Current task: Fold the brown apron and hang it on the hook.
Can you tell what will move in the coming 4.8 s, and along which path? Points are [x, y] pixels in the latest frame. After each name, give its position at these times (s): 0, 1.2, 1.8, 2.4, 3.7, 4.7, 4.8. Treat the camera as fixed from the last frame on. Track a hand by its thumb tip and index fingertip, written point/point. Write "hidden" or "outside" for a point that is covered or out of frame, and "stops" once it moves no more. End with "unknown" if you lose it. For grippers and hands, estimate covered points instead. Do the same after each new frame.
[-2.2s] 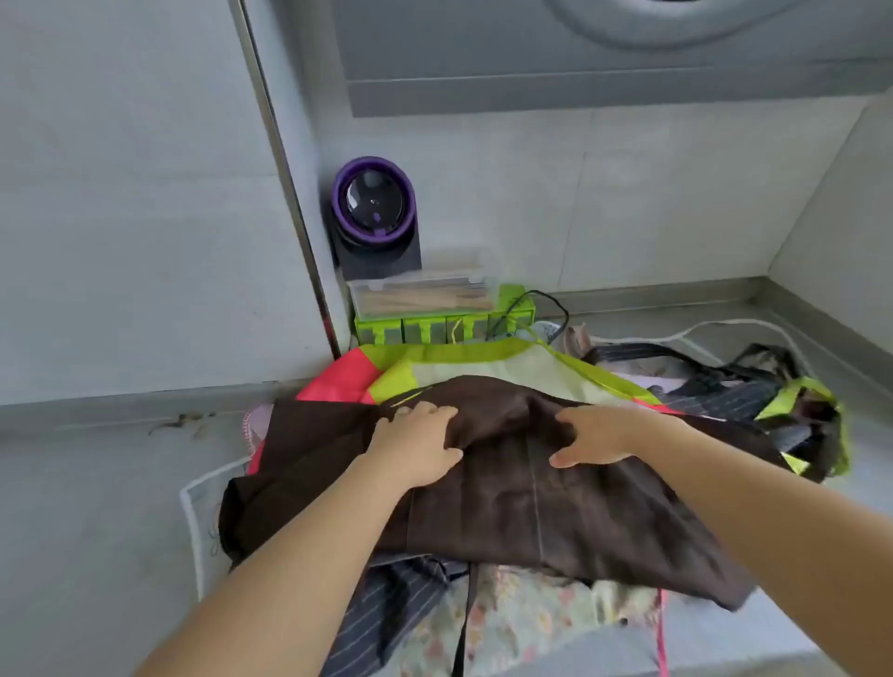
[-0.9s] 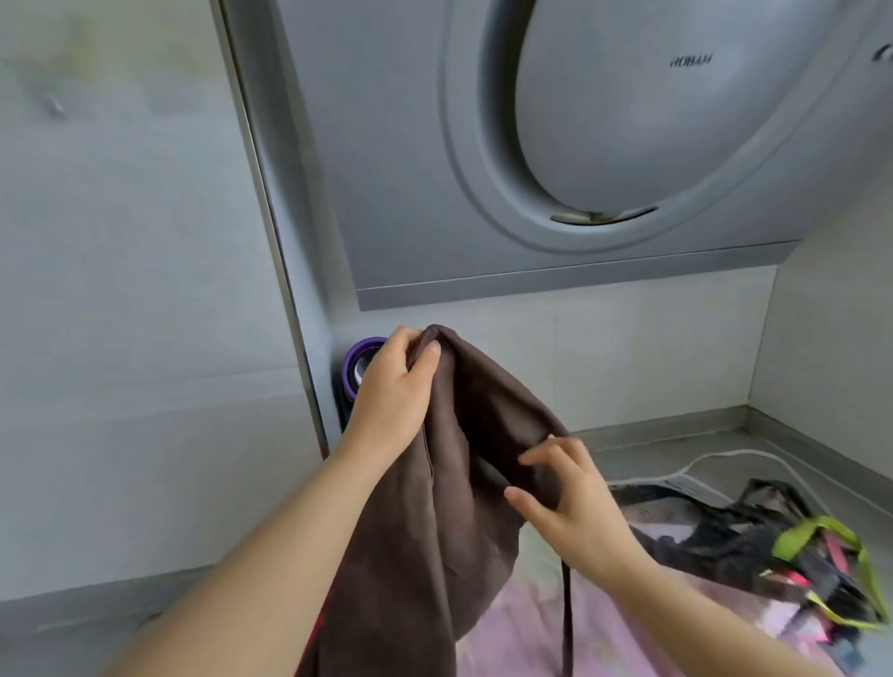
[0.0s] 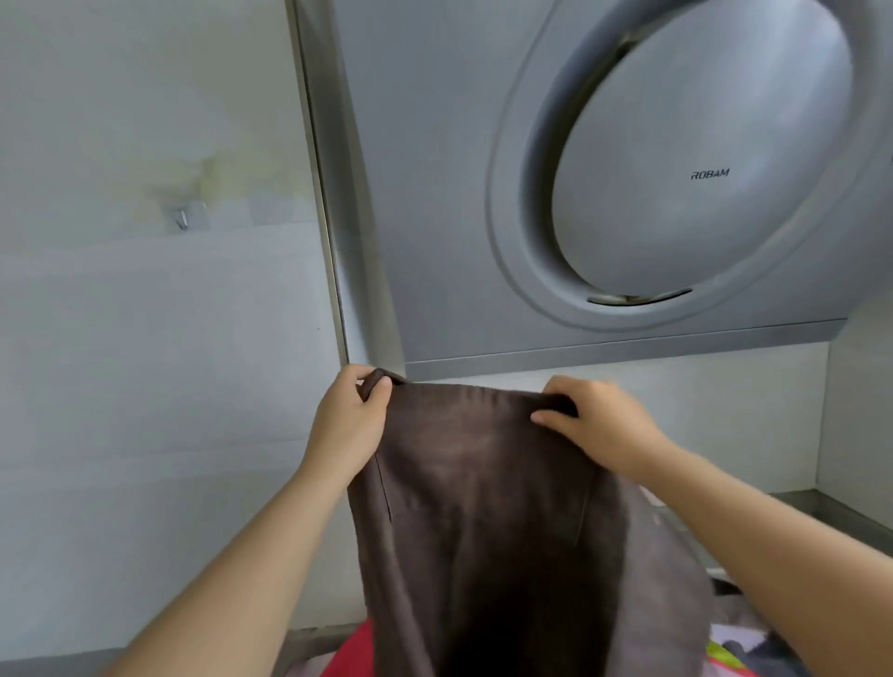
brown apron: [509, 530] outside [458, 665] [489, 569] [453, 497] [503, 520] [520, 503]
left hand: [382, 370]/[382, 366] outside [327, 624]/[319, 644] [167, 536]/[200, 543] [352, 380]/[317, 397] [369, 459]/[362, 433] [380, 462]/[367, 421]
right hand: [531, 411]/[543, 409] outside [624, 622]/[585, 582] [592, 453]/[590, 457] [590, 338]/[598, 339] [619, 310]/[625, 305] [625, 286]/[628, 296]

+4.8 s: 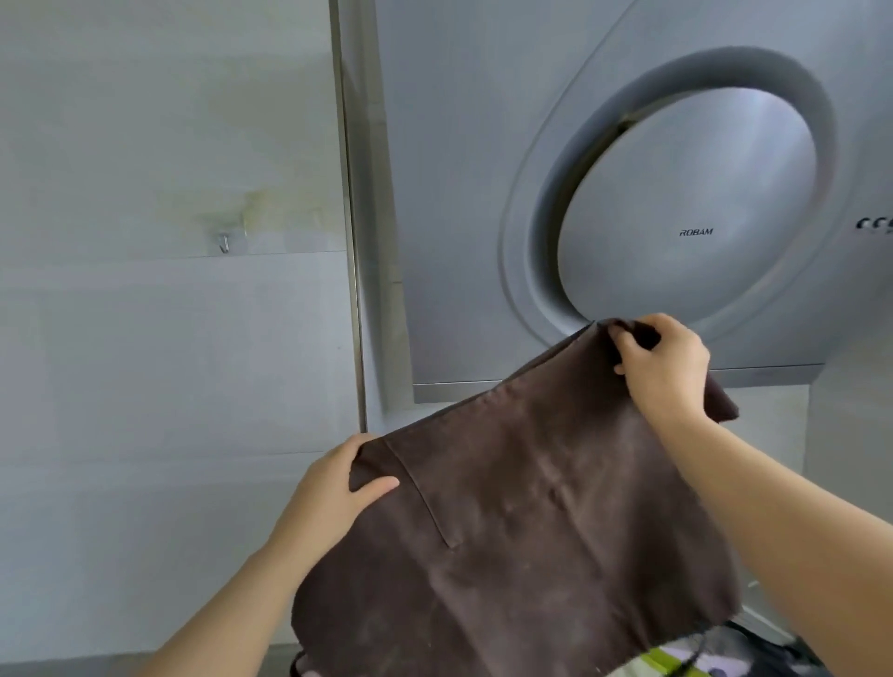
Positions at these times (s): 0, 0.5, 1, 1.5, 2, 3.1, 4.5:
brown apron: [523, 516] [548, 499] [541, 483] [545, 501] [544, 497] [564, 445] outside
left hand: [396, 473]/[386, 436] [426, 476]/[399, 443] [451, 522]/[465, 501] [462, 479]/[461, 463] [390, 410]/[378, 417] [354, 320]/[368, 306] outside
right hand: [621, 326]/[623, 335] [658, 289]/[656, 296] [623, 266]/[619, 274] [650, 294]/[645, 296] [661, 318]/[660, 320] [795, 292]/[777, 282] outside

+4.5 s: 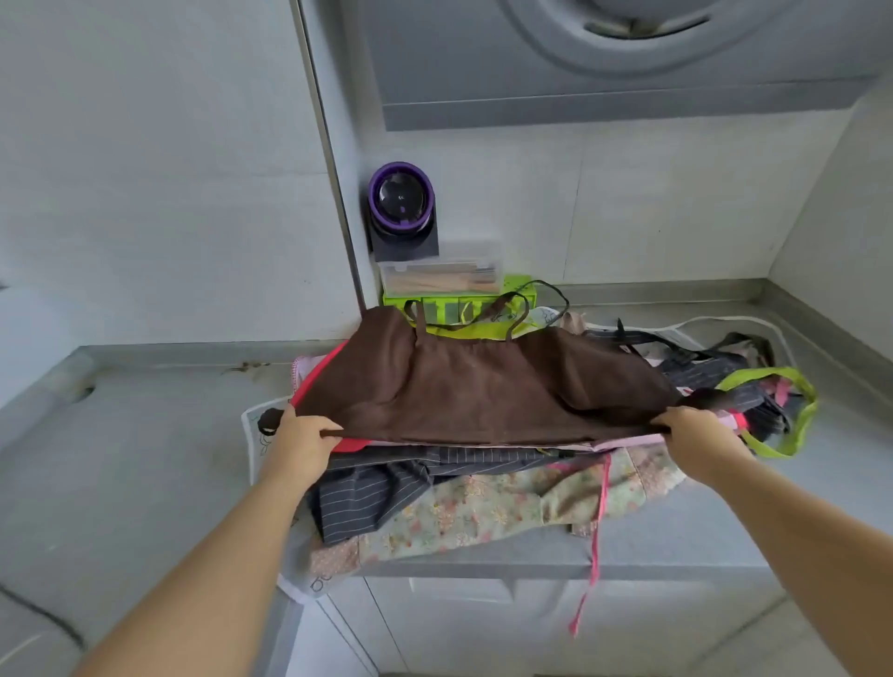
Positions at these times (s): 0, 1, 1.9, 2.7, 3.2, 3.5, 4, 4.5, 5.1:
brown apron: [488, 388] [508, 437] [473, 443] [477, 439] [475, 439] [477, 429] [485, 414] [484, 415] [501, 408]
left hand: [335, 436]/[340, 430] [395, 378]/[394, 369] [378, 393]/[347, 390] [419, 359]/[411, 355] [414, 390]/[393, 400] [408, 380]/[384, 380] [330, 391]/[328, 377] [292, 393]/[329, 408] [287, 326]/[265, 313]
right hand: [677, 428]/[649, 415] [628, 401]/[634, 390] [478, 366]/[503, 361] [504, 354]/[519, 362] [495, 388]/[517, 388] [496, 376]/[528, 374] [426, 475]/[410, 428] [411, 422]/[399, 435] [431, 411]/[426, 426]

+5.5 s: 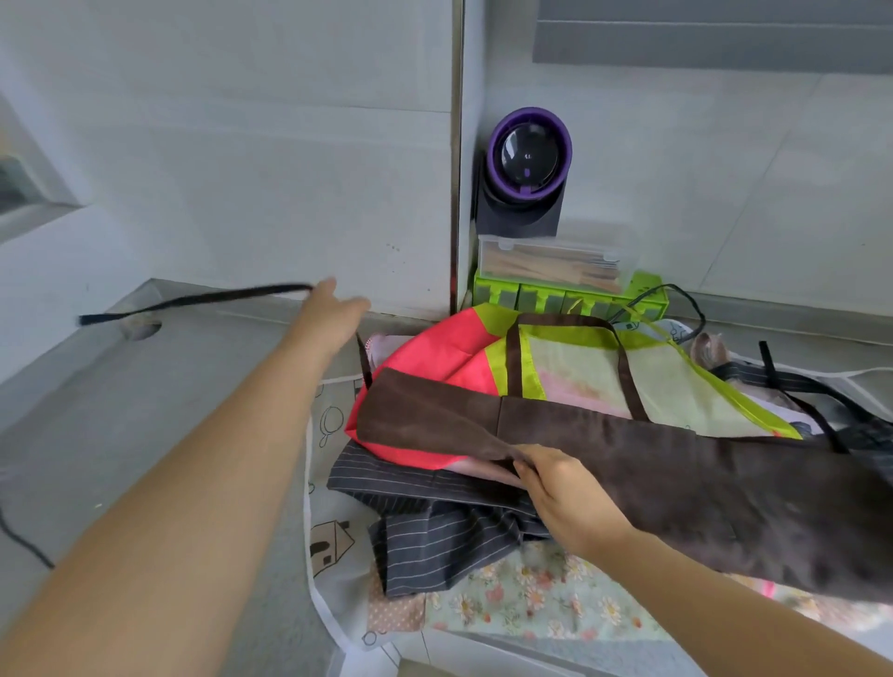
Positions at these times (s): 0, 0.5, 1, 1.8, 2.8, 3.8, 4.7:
brown apron: [621, 475] [583, 475] [581, 482] [582, 476] [582, 454] [566, 451] [561, 447]
left hand: [360, 297]/[330, 274] [515, 474]/[504, 432] [543, 463]/[560, 418] [511, 542]/[538, 497] [457, 407]/[466, 400] [380, 381]/[382, 404] [377, 370]/[384, 367]
right hand: [517, 458]/[496, 461] [594, 463]/[606, 430] [739, 464]/[721, 445] [668, 582]/[618, 508] [697, 473]/[684, 467] [557, 429]/[563, 426] [564, 430]/[571, 433]

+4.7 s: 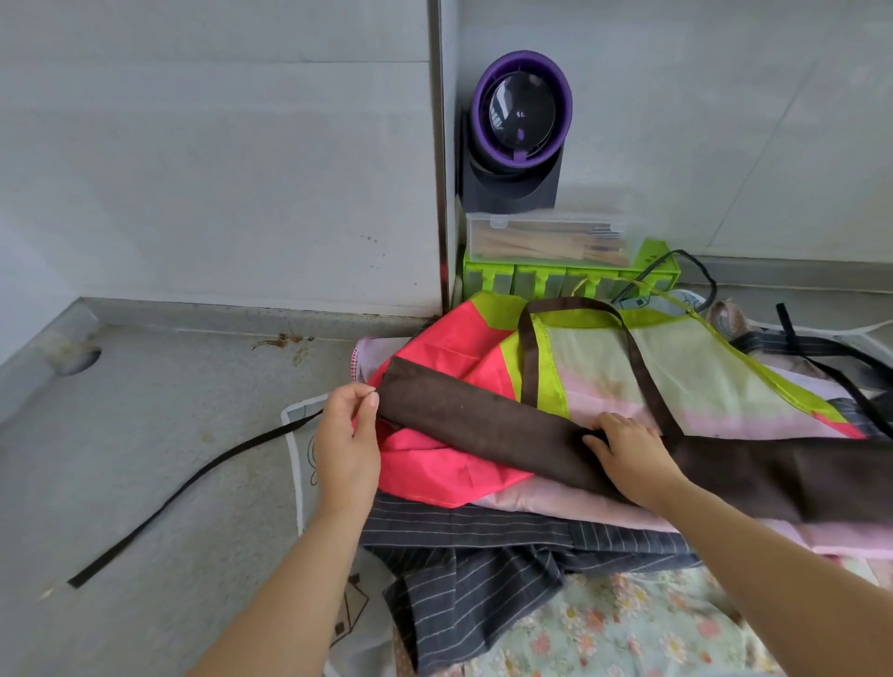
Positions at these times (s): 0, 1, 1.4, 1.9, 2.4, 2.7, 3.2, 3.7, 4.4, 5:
brown apron: [593, 458] [581, 462] [580, 464] [557, 467] [535, 467] [532, 473] [542, 468] [544, 464] [566, 464] [557, 458]
left hand: [369, 393]/[378, 390] [368, 404]/[376, 401] [376, 405]/[365, 384] [398, 402]/[407, 373] [542, 480]/[534, 439] [548, 469]/[531, 437] [551, 467]/[526, 446] [459, 502]/[490, 464] [480, 463]/[483, 457] [464, 427]/[431, 431]
right hand: [587, 431]/[593, 432] [572, 435]/[578, 436] [570, 439]/[578, 441] [532, 443]/[526, 427] [689, 470]/[710, 482] [696, 446]/[712, 460] [673, 442]/[676, 439] [616, 538]/[588, 500] [665, 482]/[631, 468] [641, 458]/[670, 470]

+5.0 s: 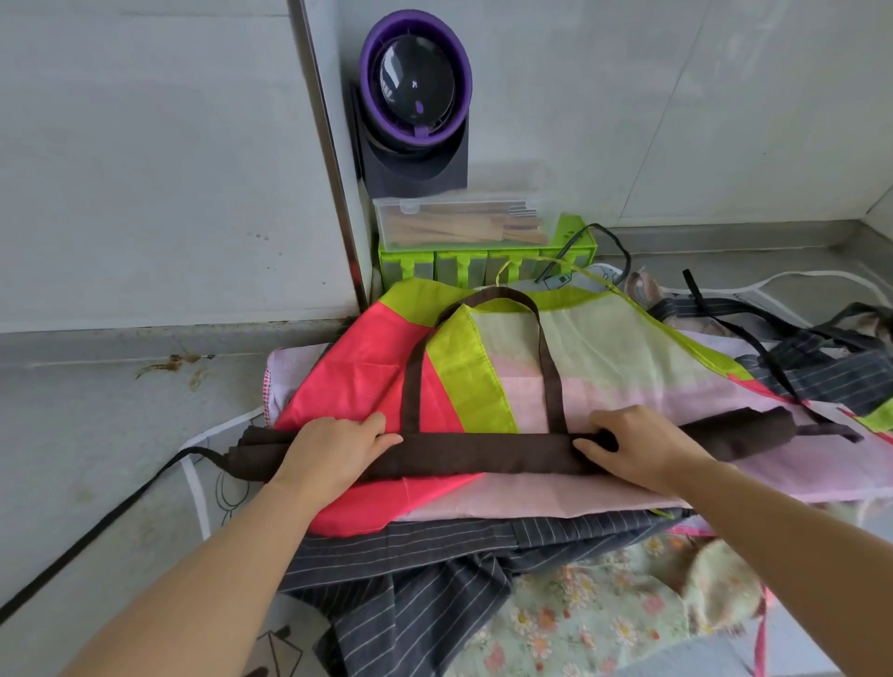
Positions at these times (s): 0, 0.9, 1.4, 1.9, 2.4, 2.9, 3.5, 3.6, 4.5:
brown apron: [495, 454] [512, 452] [513, 456] [529, 453] [575, 341] [662, 236] [786, 58] [802, 38] [585, 176]
left hand: [395, 436]/[359, 445] [511, 435]/[497, 431] [510, 428]/[493, 437] [523, 418]/[507, 448] [586, 275]/[589, 318] outside unknown
right hand: [577, 440]/[604, 449] [586, 437]/[630, 438] [594, 431]/[618, 432] [590, 423]/[610, 423] [578, 290]/[576, 356] outside/[644, 18] unknown

